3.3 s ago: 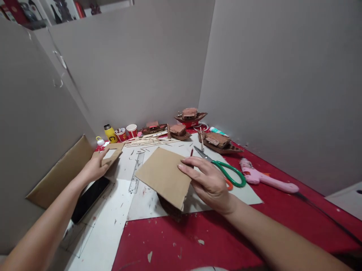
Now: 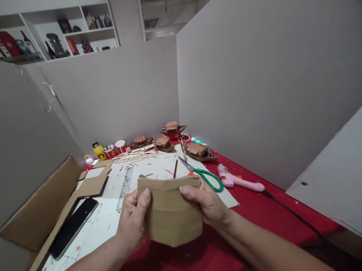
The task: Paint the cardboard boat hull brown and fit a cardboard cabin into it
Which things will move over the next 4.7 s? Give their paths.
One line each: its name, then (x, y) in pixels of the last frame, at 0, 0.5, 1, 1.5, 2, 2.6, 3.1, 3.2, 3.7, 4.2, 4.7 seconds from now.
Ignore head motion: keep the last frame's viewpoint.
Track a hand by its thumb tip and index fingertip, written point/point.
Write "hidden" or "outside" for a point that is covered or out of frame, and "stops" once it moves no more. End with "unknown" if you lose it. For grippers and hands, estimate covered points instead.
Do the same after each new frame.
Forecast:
rectangular cardboard piece: (171, 209) (159, 192) (175, 206) (149, 169) (129, 162) (117, 165) (118, 163) (119, 163) (120, 163) (124, 166) (127, 169)
green and orange scissors: (196, 172) (196, 172) (196, 172) (196, 172) (193, 174) (203, 180) (199, 188) (198, 188) (184, 201) (179, 201) (182, 204)
left hand: (150, 190)/(161, 193) (139, 179)/(145, 176) (151, 181)/(166, 181) (150, 183)/(150, 174) (123, 170)/(125, 163) (107, 168)/(111, 162) (113, 167)/(111, 164) (114, 166)/(112, 165) (110, 168)/(113, 159) (116, 171)/(122, 163) (119, 172)/(125, 165)
right hand: (181, 191)/(171, 188) (175, 178)/(164, 179) (180, 191)/(168, 190) (178, 178)/(167, 174) (207, 189)/(199, 176) (210, 189)/(206, 181) (207, 203)/(200, 204) (205, 200)/(194, 204) (187, 229)/(181, 209) (175, 215)/(178, 213) (175, 213)/(190, 218)

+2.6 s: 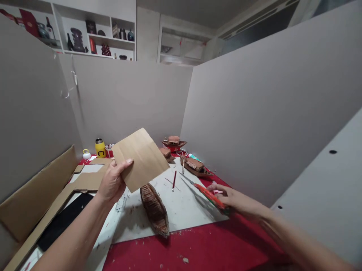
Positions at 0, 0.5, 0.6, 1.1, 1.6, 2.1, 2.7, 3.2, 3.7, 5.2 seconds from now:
rectangular cardboard piece: (140, 159) (140, 158) (140, 158) (142, 158) (148, 161) (149, 164) (155, 170) (160, 175) (166, 183) (183, 210)
green and orange scissors: (204, 190) (205, 195) (205, 195) (191, 204) (190, 203) (192, 205) (196, 209) (199, 208) (198, 206) (219, 229)
left hand: (133, 160)/(132, 155) (136, 160)/(132, 158) (136, 160)/(132, 158) (135, 159)/(133, 154) (142, 164)/(143, 158) (145, 165)/(145, 161) (152, 171)/(153, 166) (157, 175)/(157, 168) (165, 183)/(164, 179) (182, 209)/(177, 194)
right hand: (212, 199)/(206, 192) (214, 208)/(205, 209) (212, 205)/(200, 208) (194, 229)/(187, 212) (190, 213)/(186, 214) (188, 212)/(197, 220) (191, 212)/(200, 225) (196, 214)/(203, 227) (196, 210)/(200, 225) (199, 233)/(212, 246)

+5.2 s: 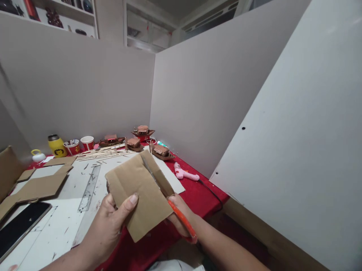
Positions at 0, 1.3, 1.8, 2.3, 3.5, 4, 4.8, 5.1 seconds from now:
rectangular cardboard piece: (140, 196) (128, 214) (105, 166) (86, 166) (103, 175) (108, 178) (109, 183) (110, 183)
green and orange scissors: (171, 203) (160, 172) (155, 177) (147, 197) (145, 201) (148, 203) (151, 205) (149, 202)
cardboard strip with black-marked end: (159, 174) hidden (165, 183) stops
left hand: (136, 195)/(137, 182) (122, 183)/(132, 185) (110, 168)/(109, 157) (86, 170)/(94, 148) (107, 173)/(109, 155) (113, 175)/(113, 157) (105, 168)/(109, 158) (111, 174)/(108, 159)
right hand: (155, 212)/(167, 219) (151, 183)/(154, 182) (140, 182)/(143, 185) (146, 221)/(145, 209) (141, 211)/(147, 215) (144, 212)/(151, 216) (147, 218)/(153, 217) (147, 210)/(150, 217)

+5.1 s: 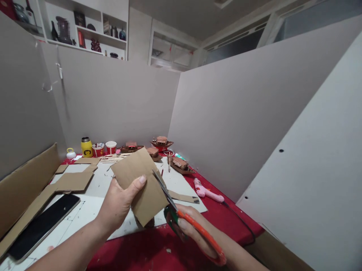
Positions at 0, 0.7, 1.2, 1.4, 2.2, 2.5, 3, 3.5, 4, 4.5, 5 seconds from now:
rectangular cardboard piece: (141, 185) (149, 194) (149, 200) (151, 203) (160, 211) (166, 222) (167, 224) (169, 233) (144, 182) (142, 175) (149, 177)
green and orange scissors: (176, 212) (182, 212) (179, 213) (183, 216) (194, 227) (197, 221) (193, 219) (195, 222) (188, 193) (193, 190) (193, 190)
plain cardboard strip: hidden hidden hidden hidden (170, 190) (176, 198) (177, 201) (169, 190) (162, 181) stops
left hand: (146, 176)/(138, 162) (154, 183)/(147, 170) (147, 176)/(145, 168) (151, 178)/(147, 172) (159, 188)/(156, 186) (165, 195)/(163, 191) (167, 197)/(164, 195) (170, 198)/(169, 200) (138, 167)/(136, 164) (138, 167)/(138, 167) (146, 170)/(150, 175)
right hand: (176, 218)/(176, 228) (177, 220)/(181, 233) (173, 225)/(176, 232) (176, 228)/(181, 236) (176, 236)/(182, 240) (180, 237)/(173, 231) (179, 230)/(171, 230) (186, 230)/(188, 247) (188, 203)/(193, 205) (170, 196)/(173, 175) (163, 176)/(156, 165)

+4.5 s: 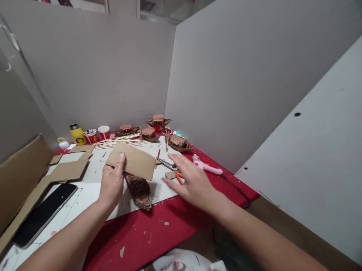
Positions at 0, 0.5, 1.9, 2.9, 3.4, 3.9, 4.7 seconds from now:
rectangular cardboard piece: (132, 160) (141, 161) (149, 176) (142, 169) (137, 157) (150, 185) (149, 206)
left hand: (126, 153)/(127, 152) (133, 156)/(141, 160) (152, 191)/(147, 198) (140, 176)/(141, 177) (133, 158)/(133, 168) (145, 180)/(143, 191) (143, 197)/(129, 214)
right hand: (165, 177)/(167, 156) (157, 158)/(148, 147) (154, 173)/(146, 172) (150, 165)/(142, 170) (156, 166)/(153, 152) (157, 182)/(146, 181) (154, 203)/(147, 199)

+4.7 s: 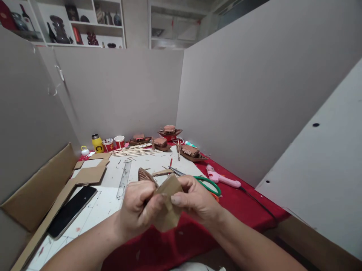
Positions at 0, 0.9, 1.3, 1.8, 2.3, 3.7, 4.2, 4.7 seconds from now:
rectangular cardboard piece: (166, 203) (170, 206) (164, 189) (165, 200) (167, 168) (140, 158) (134, 158) (138, 153)
left hand: (161, 194)/(148, 209) (158, 182)/(155, 198) (155, 175)/(151, 189) (157, 180)/(155, 194) (152, 180)/(156, 156) (131, 161)/(136, 150) (130, 159)/(129, 147) (133, 156)/(132, 150)
right hand: (170, 199)/(164, 198) (168, 181)/(164, 193) (169, 169)/(162, 184) (163, 175)/(157, 189) (179, 150)/(173, 159) (143, 162)/(142, 162) (137, 157)/(136, 158) (146, 154)/(139, 149)

